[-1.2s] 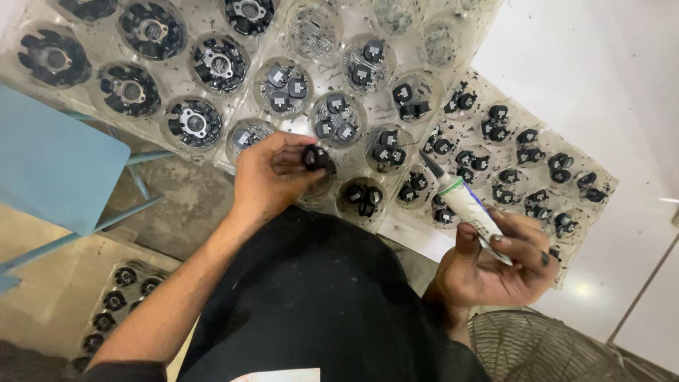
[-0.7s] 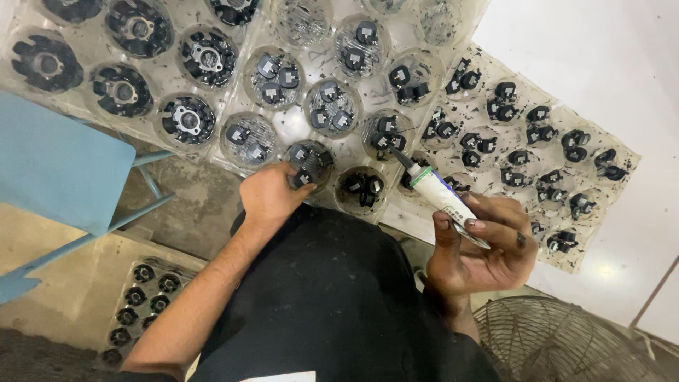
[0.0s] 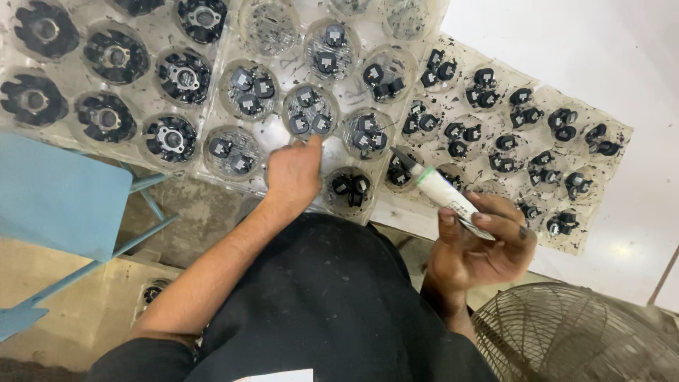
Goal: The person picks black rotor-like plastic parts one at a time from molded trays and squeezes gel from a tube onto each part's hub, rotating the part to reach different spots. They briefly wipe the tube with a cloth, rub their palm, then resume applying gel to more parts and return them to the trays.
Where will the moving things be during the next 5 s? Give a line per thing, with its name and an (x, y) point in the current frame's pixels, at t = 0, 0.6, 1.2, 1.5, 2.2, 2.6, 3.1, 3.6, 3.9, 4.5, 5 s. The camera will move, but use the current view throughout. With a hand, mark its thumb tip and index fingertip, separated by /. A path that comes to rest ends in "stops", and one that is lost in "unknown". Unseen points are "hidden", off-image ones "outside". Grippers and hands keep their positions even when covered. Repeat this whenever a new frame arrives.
white gel tube with black nozzle: (448, 197) (444, 201) (419, 218) (417, 215) (419, 209) (422, 204) (420, 200) (452, 197) (437, 199) (426, 202) (379, 178)
small round black plastic part: hidden (352, 158) (349, 152) (352, 153) (351, 148) (363, 167) (359, 163) (300, 139) (302, 177) (307, 165) hidden
left hand: (309, 168)/(311, 150) (355, 180)/(325, 145) (348, 175)/(355, 125) (353, 179)/(357, 127) (353, 176)/(357, 126) (358, 178)/(375, 149) (344, 168)/(369, 147) (305, 156)/(295, 125) (305, 190)/(299, 168) (315, 178)/(302, 161) (251, 135)/(243, 122)
right hand: (451, 211)/(486, 221) (448, 217)/(487, 220) (416, 224)/(452, 248) (415, 223)/(448, 246) (418, 217)/(450, 240) (419, 213)/(452, 238) (415, 209)/(447, 233) (446, 208)/(484, 224) (436, 211)/(475, 226) (426, 216)/(463, 230) (376, 185)/(410, 201)

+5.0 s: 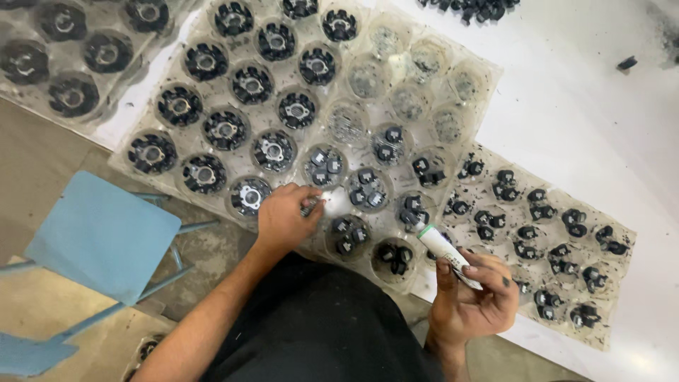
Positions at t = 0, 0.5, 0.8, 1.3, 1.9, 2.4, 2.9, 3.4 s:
white gel tube with black nozzle: (445, 251) (292, 188) (262, 186) (209, 177) (125, 103) (105, 132) (70, 156) (46, 165)
left hand: (322, 204)/(317, 193) (225, 142)/(225, 131) (190, 137)/(192, 126) (84, 107)/(77, 94) (11, 74)/(2, 59) outside outside outside
right hand: (443, 257)/(472, 273) (292, 198)/(316, 206) (259, 193)/(276, 204) (210, 185)/(224, 188) (123, 115)/(138, 109) (97, 138)/(115, 143) (72, 162)/(74, 171) (53, 169)/(44, 180)

